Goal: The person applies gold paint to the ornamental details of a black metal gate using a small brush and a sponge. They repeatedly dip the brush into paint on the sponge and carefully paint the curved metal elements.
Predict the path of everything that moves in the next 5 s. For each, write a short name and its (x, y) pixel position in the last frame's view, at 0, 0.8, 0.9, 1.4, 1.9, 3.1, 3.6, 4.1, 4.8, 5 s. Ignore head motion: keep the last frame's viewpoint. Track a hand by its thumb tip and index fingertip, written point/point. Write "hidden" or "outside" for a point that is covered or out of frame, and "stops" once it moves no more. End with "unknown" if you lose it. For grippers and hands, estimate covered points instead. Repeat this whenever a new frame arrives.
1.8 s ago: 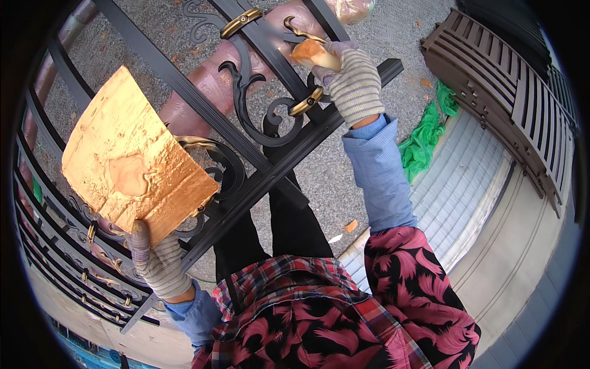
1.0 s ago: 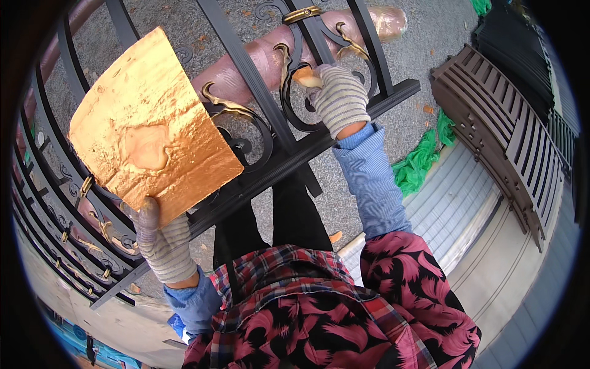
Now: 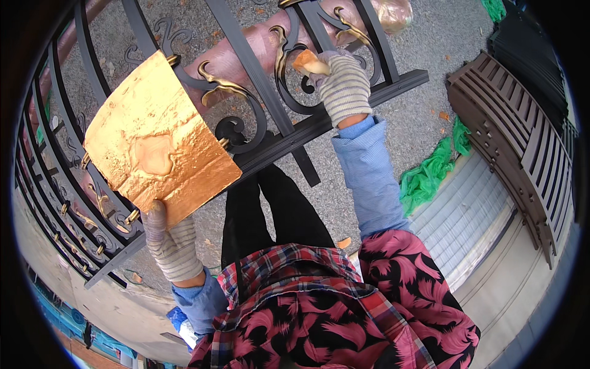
gold-coated square paint palette: (159, 143) (162, 139) (165, 138) (173, 149) (189, 141) (215, 148) (207, 154) (201, 154) (201, 152) (195, 154)
small paint brush: (313, 65) (312, 38) (306, 44) (300, 65) (293, 69) (309, 39) (305, 20) (332, 59) (310, 80) (323, 53)
left hand: (155, 211)/(147, 180) (158, 206)/(151, 177) (159, 204)/(152, 174) (167, 213)/(161, 182) (185, 196)/(178, 167) (207, 201)/(200, 172) (199, 206)/(195, 177) (194, 209)/(186, 179) (193, 208)/(183, 179) (189, 208)/(179, 181)
right hand: (314, 69)/(320, 58) (307, 49)/(317, 38) (308, 51)/(316, 38) (300, 71)/(309, 55) (305, 77)/(310, 58) (307, 49)/(319, 31) (306, 30)/(315, 15) (327, 67)/(333, 51) (316, 83)/(320, 64) (318, 63)/(326, 46)

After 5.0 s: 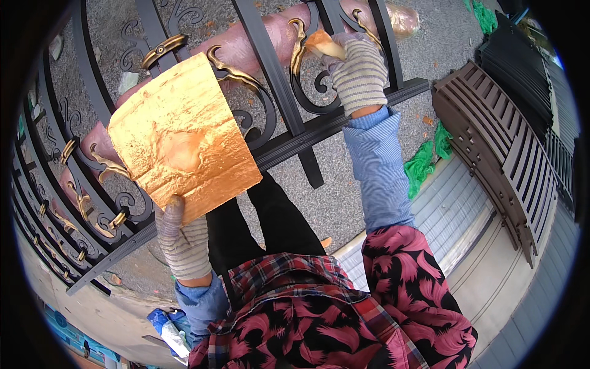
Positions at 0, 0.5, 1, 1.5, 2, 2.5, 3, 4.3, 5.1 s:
gold-coated square paint palette: (184, 141) (178, 137) (176, 135) (141, 153) (110, 184) (112, 202) (115, 214) (119, 219) (122, 225)
small paint brush: (326, 46) (303, 19) (339, 55) (324, 60) (306, 69) (249, 78) (247, 88) (255, 77) (204, 100)
left hand: (176, 202)/(163, 172) (168, 202)/(161, 170) (165, 202)/(158, 173) (140, 225)/(133, 194) (122, 250)/(119, 221) (129, 262)/(127, 237) (134, 268)/(132, 242) (141, 270)/(135, 248) (143, 271)/(137, 250)
right hand: (320, 55)/(330, 39) (303, 24)/(313, 13) (333, 65)/(346, 49) (321, 67)/(329, 52) (312, 73)/(314, 55) (252, 93)/(262, 72) (251, 98)/(246, 75) (263, 68)/(258, 58) (211, 108)/(200, 86)

